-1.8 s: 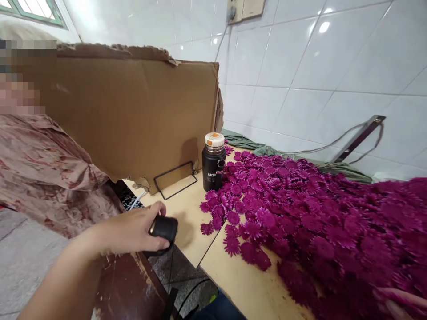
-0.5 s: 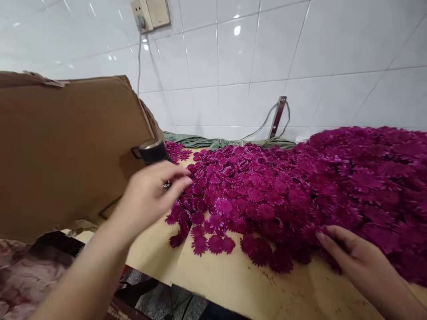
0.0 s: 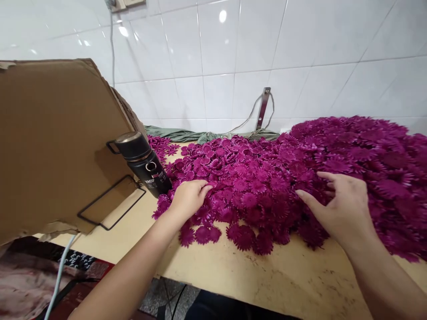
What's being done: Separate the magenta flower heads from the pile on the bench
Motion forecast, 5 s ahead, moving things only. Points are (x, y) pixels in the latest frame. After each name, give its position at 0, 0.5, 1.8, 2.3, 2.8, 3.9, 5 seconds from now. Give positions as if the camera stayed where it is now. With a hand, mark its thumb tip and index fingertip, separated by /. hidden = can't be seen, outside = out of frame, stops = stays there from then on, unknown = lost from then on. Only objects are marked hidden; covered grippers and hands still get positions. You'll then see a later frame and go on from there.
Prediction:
small stack of magenta flower heads: hidden hidden (253, 192) (261, 200) (265, 194) (250, 201) (284, 223)
left hand: (212, 187)/(212, 194) (212, 177)/(218, 173) (249, 190)/(243, 203) (266, 201)/(270, 191) (266, 195)/(265, 200) (260, 188)/(247, 202) (298, 228)/(291, 224)

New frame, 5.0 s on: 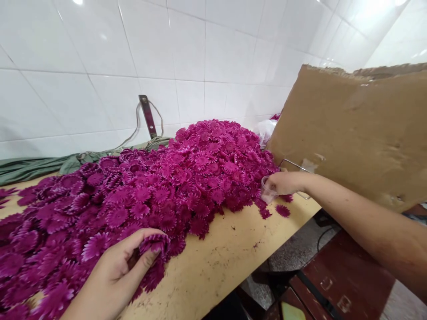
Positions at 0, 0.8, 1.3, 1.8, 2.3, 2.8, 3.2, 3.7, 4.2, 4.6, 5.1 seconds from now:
small stack of magenta flower heads: (153, 246) (261, 235) (260, 228) (259, 221) (183, 215) (172, 224) (155, 214) (172, 219) (161, 234) (179, 221) (195, 212)
left hand: (163, 245)/(165, 239) (270, 187)/(270, 188) (271, 196)/(274, 195) unknown
right hand: (273, 194)/(274, 198) (262, 225)/(258, 233) unknown

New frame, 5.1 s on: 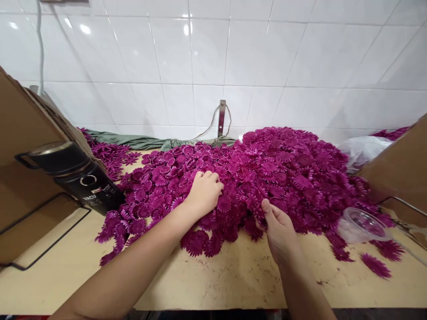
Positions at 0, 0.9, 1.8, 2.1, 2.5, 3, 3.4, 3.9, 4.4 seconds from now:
small stack of magenta flower heads: (262, 211) (226, 188) (245, 182) (228, 182) (226, 186) (235, 182) (230, 185) (228, 193) (228, 188)
left hand: (220, 192)/(221, 192) (221, 172)/(217, 180) (214, 174)/(208, 179) (228, 184)/(230, 179) (214, 168)/(213, 173) (197, 168)/(203, 159) (229, 185)/(233, 180) (209, 165)/(212, 169) (228, 192)/(234, 185)
right hand: (261, 200)/(260, 218) (222, 189)/(221, 189) (237, 176)/(239, 182) (231, 176)/(240, 192) (221, 186)/(225, 187) (233, 183)/(233, 183) (232, 181)/(240, 194) (224, 189)/(231, 200) (229, 184)/(233, 197)

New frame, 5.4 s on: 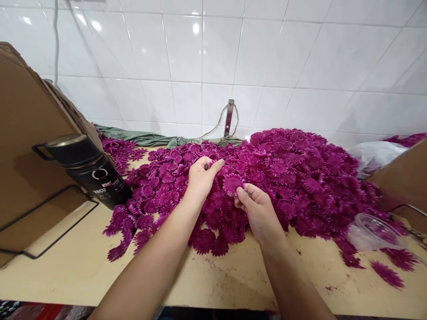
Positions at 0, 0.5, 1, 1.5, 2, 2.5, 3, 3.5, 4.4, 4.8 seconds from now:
small stack of magenta flower heads: (233, 186) (244, 191) (238, 192) (228, 194) (213, 210) (208, 203) (204, 219) (204, 204) (201, 206) (200, 208)
left hand: (223, 163)/(212, 171) (224, 174)/(225, 167) (233, 187)/(226, 196) (232, 202)/(223, 208) (221, 207)/(217, 208) (217, 197)/(208, 212) (214, 209)/(211, 219) (208, 201)/(203, 217) (206, 205)/(203, 216) (204, 211)/(207, 215)
right hand: (234, 188)/(235, 194) (244, 189)/(243, 195) (238, 195)/(246, 190) (235, 190)/(237, 200) (237, 174)/(243, 182) (215, 193)/(214, 190) (241, 163)/(243, 160) (211, 192)/(212, 196) (204, 203)/(204, 204) (201, 205)/(203, 203)

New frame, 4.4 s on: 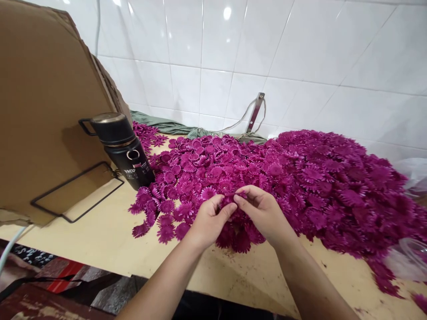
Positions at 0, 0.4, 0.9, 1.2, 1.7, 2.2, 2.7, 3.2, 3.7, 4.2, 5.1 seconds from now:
small stack of magenta flower heads: (230, 201) (228, 202) (227, 207) (222, 221) (220, 214) (235, 198) (214, 193) (213, 199) (206, 189) (210, 195) (211, 199)
left hand: (240, 201)/(231, 211) (231, 207)/(234, 211) (229, 207)/(224, 221) (227, 220)/(222, 236) (227, 212)/(222, 226) (237, 203)/(242, 189) (219, 188)/(218, 191) (222, 197)/(228, 188) (214, 186)/(214, 182) (215, 197)/(219, 191) (215, 197)/(214, 203)
right hand: (234, 198)/(233, 199) (232, 199)/(230, 198) (244, 189)/(243, 195) (270, 171)/(276, 176) (248, 184)/(249, 188) (239, 181)/(248, 201) (244, 188)/(247, 197) (244, 181)/(263, 200) (248, 183)/(254, 194) (249, 173)/(253, 160) (250, 171)/(260, 157)

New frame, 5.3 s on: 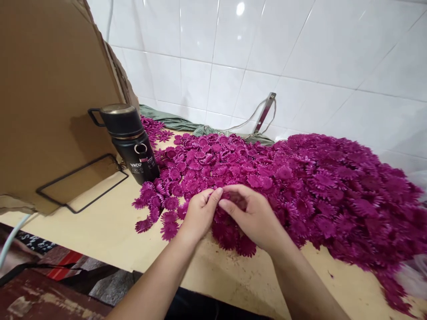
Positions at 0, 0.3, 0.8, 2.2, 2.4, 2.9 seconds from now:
small stack of magenta flower heads: (222, 197) (222, 197) (219, 208) (202, 188) (213, 188) (215, 192)
left hand: (223, 191)/(219, 205) (230, 197)/(228, 203) (222, 208)/(223, 211) (212, 185)/(213, 187) (216, 190)/(218, 180) (217, 190)/(221, 181)
right hand: (226, 196)/(225, 190) (227, 193)/(231, 201) (252, 171)/(258, 172) (254, 170)/(253, 165) (251, 173)/(249, 168) (220, 192)/(222, 195)

